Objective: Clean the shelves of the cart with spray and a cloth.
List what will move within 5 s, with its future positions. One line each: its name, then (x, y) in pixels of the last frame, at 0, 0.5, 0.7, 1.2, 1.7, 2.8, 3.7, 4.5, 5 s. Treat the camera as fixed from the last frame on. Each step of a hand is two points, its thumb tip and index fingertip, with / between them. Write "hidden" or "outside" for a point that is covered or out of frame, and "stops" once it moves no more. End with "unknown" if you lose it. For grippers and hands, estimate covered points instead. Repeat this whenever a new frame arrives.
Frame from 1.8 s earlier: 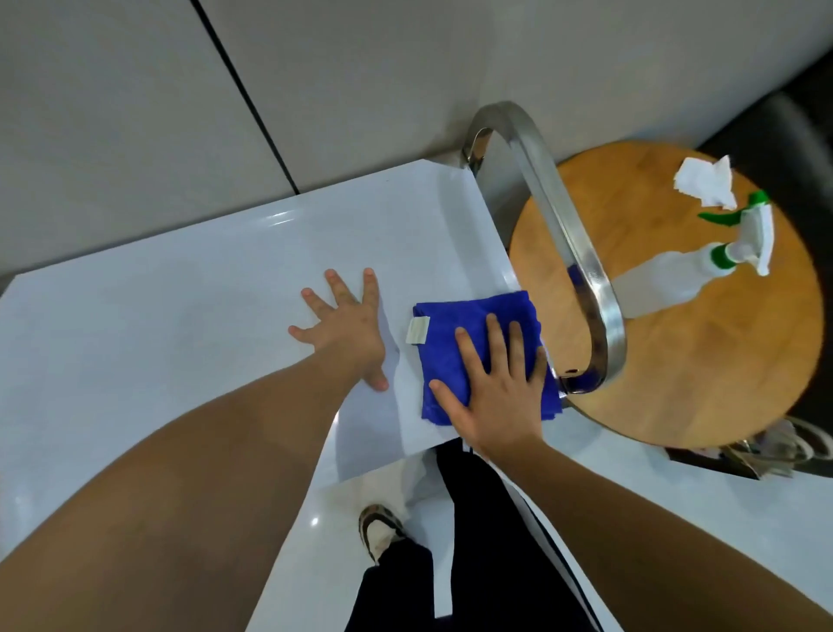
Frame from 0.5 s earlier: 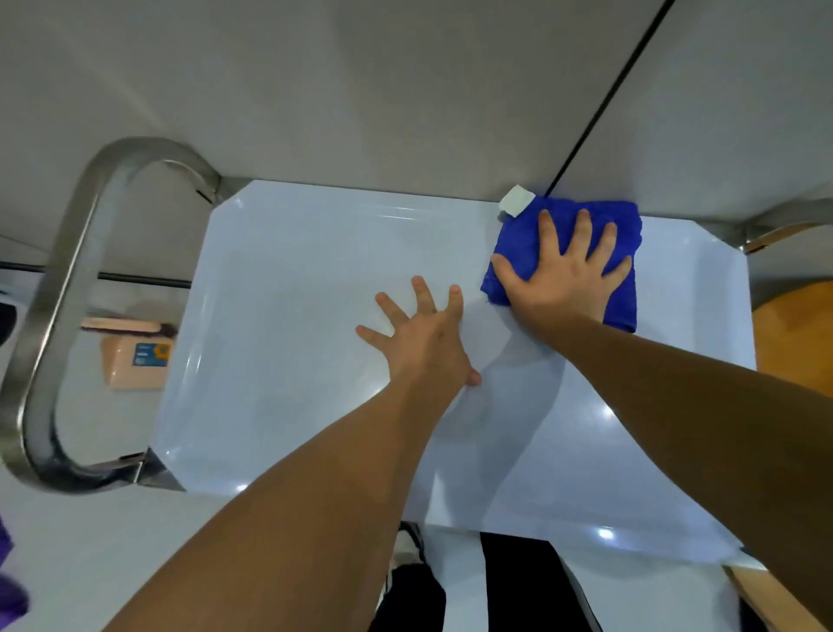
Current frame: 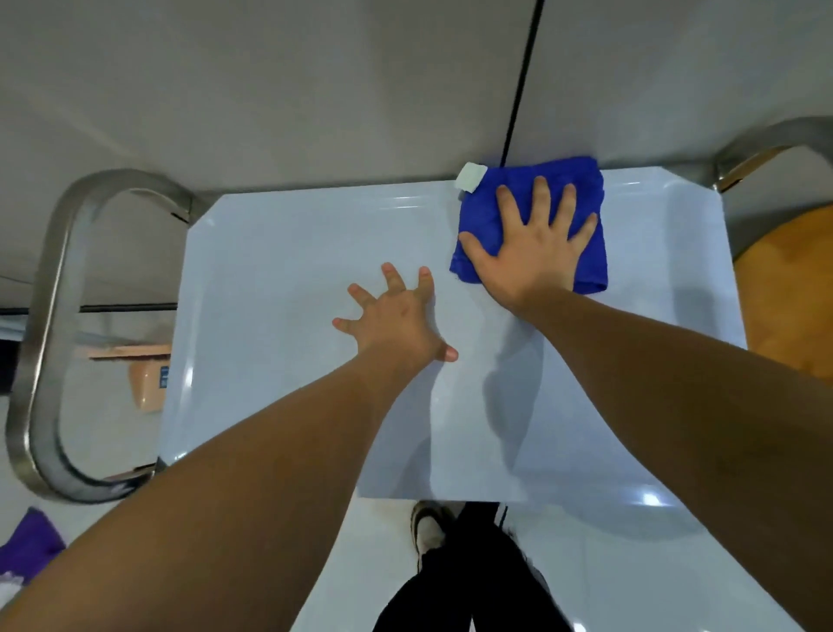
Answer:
blue folded cloth: (534, 227) (534, 379) (503, 441) (451, 431) (420, 270) (370, 439) (293, 286) (244, 232) (225, 313)
left hand: (455, 357)/(421, 266) (442, 363)/(428, 267) (440, 363)/(428, 268) (409, 337)/(407, 287) (353, 334)/(339, 269) (348, 332)/(336, 268) (240, 348)/(211, 310) (236, 398)/(203, 366) (235, 407)/(204, 378)
right hand: (469, 233)/(508, 188) (469, 390)/(508, 341) (435, 449)/(481, 397) (376, 431)/(427, 373) (355, 271)/(404, 225) (306, 446)/(352, 392) (239, 306)/(263, 256) (182, 256)/(211, 208) (177, 352)/(185, 298)

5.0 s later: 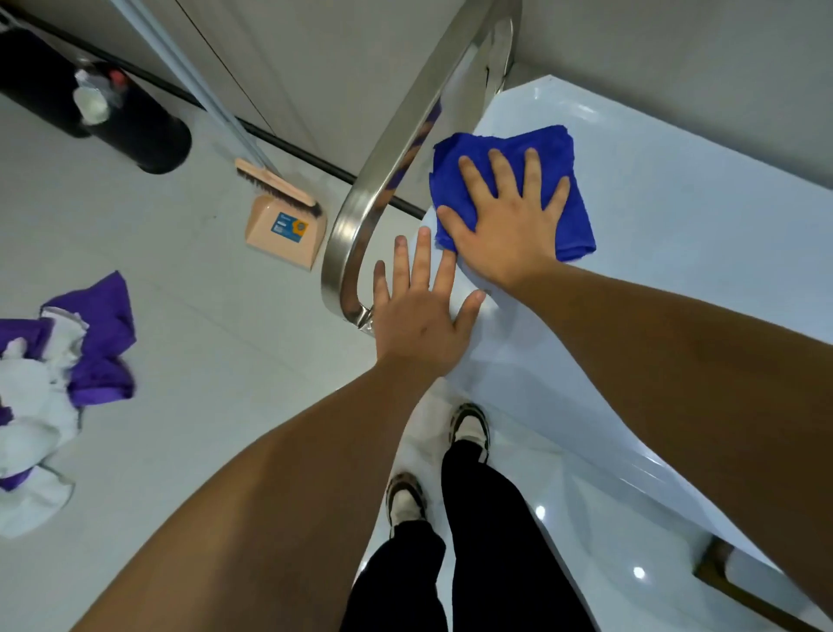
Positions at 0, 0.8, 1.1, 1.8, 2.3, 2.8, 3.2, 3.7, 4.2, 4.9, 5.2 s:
blue folded cloth: (510, 193) (458, 315) (456, 340) (493, 307) (548, 179) (556, 141) (642, 186) outside outside outside (824, 369)
left hand: (478, 289)/(445, 245) (381, 395)/(410, 363) (340, 370)/(346, 341) (417, 326)/(432, 301) (490, 209)/(488, 175) (548, 256)/(528, 215) (556, 268)/(555, 215) (818, 358)/(793, 316) outside outside (670, 329)/(657, 298)
right hand: (447, 207)/(473, 157) (389, 326)/(416, 273) (387, 356)/(411, 295) (429, 311)/(457, 255) (484, 172)/(525, 129) (505, 111)/(551, 87) (588, 162)/(635, 136) outside outside outside (760, 326)/(824, 310)

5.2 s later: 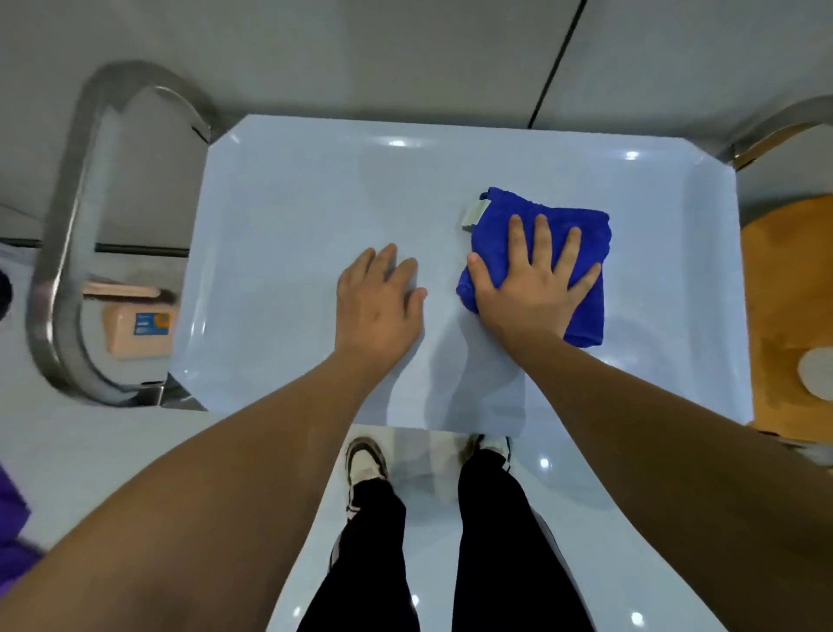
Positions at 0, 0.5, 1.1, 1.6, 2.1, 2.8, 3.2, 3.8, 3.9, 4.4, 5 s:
blue folded cloth: (538, 268) (298, 274) (209, 344) (316, 383) (601, 384) (680, 425) (534, 410) (236, 404) (216, 409) (300, 446) (331, 383)
left hand: (417, 288)/(406, 266) (237, 385)/(215, 365) (228, 423)/(186, 419) (248, 459)/(246, 435) (548, 438)/(527, 395) (567, 432)/(550, 406) (337, 428)/(330, 403) (145, 483)/(135, 461) (148, 484)/(142, 464) (256, 466)/(259, 454) (278, 368)/(279, 354)
right hand: (479, 256)/(522, 222) (230, 281)/(271, 232) (142, 365)/(161, 313) (269, 428)/(278, 362) (548, 396)/(574, 337) (627, 411)/(672, 399) (482, 404)/(530, 389) (182, 426)/(203, 396) (182, 440)/(182, 412) (288, 468)/(289, 447) (297, 398)/(294, 360)

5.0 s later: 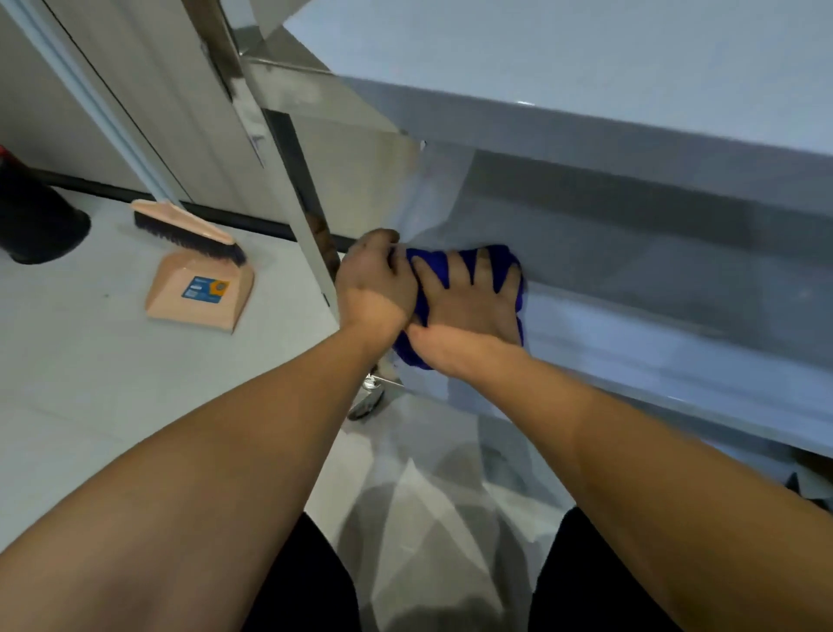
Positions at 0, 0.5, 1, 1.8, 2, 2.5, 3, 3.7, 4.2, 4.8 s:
blue folded cloth: (462, 302) (452, 295) (447, 253) (461, 144) (462, 138) (480, 177) (518, 285) (532, 242) (531, 156) (547, 228)
left hand: (394, 249)/(397, 239) (402, 236)/(398, 232) (392, 211)/(393, 212) (439, 228)/(430, 229) (444, 232)/(434, 225) (437, 227)/(429, 243) (448, 233)/(432, 237) (459, 242)/(465, 218) (461, 238)/(465, 218) (468, 238)/(463, 227)
right hand: (406, 309)/(417, 254) (408, 280)/(422, 244) (399, 253)/(416, 204) (425, 129)/(468, 109) (432, 120)/(458, 96) (444, 167)/(472, 139) (468, 272)/(501, 238) (485, 217)/(517, 190) (493, 135)/(528, 115) (498, 214)/(531, 182)

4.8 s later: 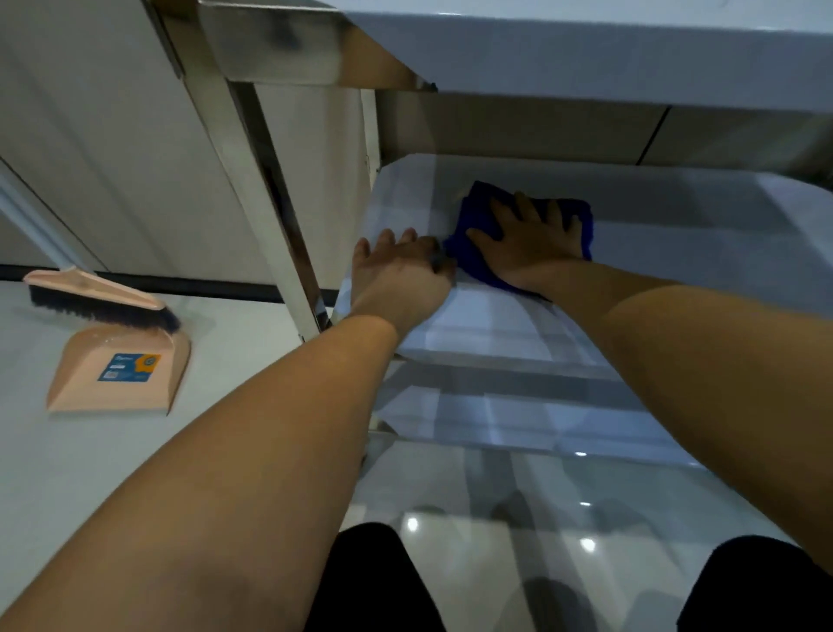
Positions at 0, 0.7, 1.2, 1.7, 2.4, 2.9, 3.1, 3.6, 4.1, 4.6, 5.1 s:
blue folded cloth: (521, 240) (639, 332) (609, 250) (584, 184) (647, 285) (779, 360) (780, 347) (717, 229) (697, 195) (802, 306) outside
left hand: (444, 257)/(434, 249) (540, 260)/(523, 245) (543, 265)/(535, 245) (545, 255)/(538, 231) (541, 257)/(532, 238) (637, 272)/(616, 266) (689, 272)/(662, 270) (675, 260)/(656, 253) (676, 254)/(659, 244) (679, 267)/(657, 257) outside/(803, 294)
right hand: (470, 231)/(494, 197) (603, 311)/(619, 272) (567, 232)/(587, 203) (553, 167)/(577, 147) (603, 273)/(618, 235) (760, 332)/(766, 290) (754, 313)/(767, 277) (682, 209)/(700, 184) (667, 182)/(689, 159) (762, 290)/(785, 251) outside

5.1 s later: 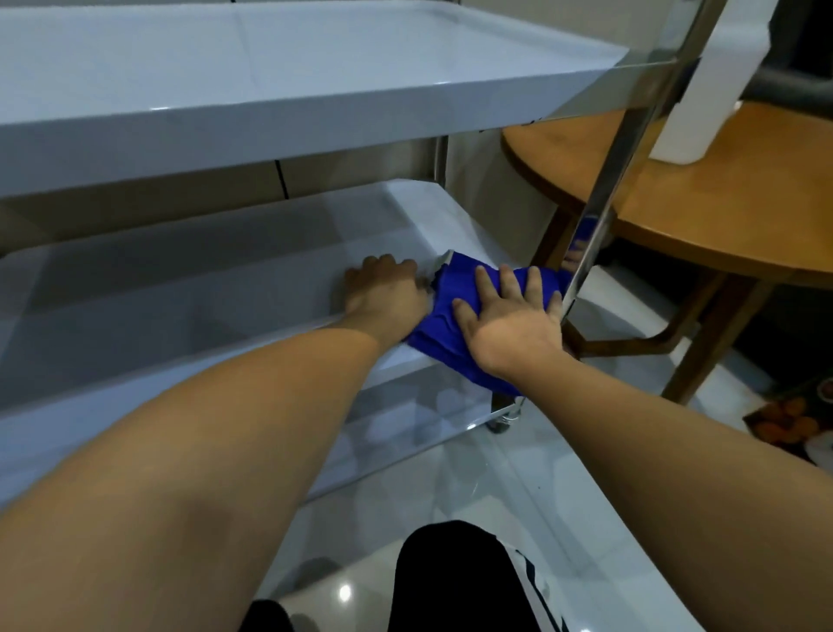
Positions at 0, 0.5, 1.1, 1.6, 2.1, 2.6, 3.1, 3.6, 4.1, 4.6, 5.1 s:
blue folded cloth: (488, 319) (447, 243) (415, 198) (363, 208) (182, 247) (40, 280) (30, 328) (281, 265) (448, 244) (463, 293) (221, 391)
left hand: (421, 278)/(404, 280) (398, 274)/(391, 272) (400, 274)/(397, 265) (385, 272)/(381, 285) outside outside outside (272, 330)/(258, 345) (381, 317)/(340, 315) (355, 316)/(341, 317) (89, 398)/(117, 368)
right hand: (460, 296)/(484, 263) (404, 230)/(423, 201) (385, 193)/(415, 187) (321, 214)/(343, 188) (112, 265)/(156, 227) outside/(8, 257) outside (239, 280)/(262, 244) (417, 256)/(438, 227) (430, 304)/(454, 273) (138, 446)/(183, 380)

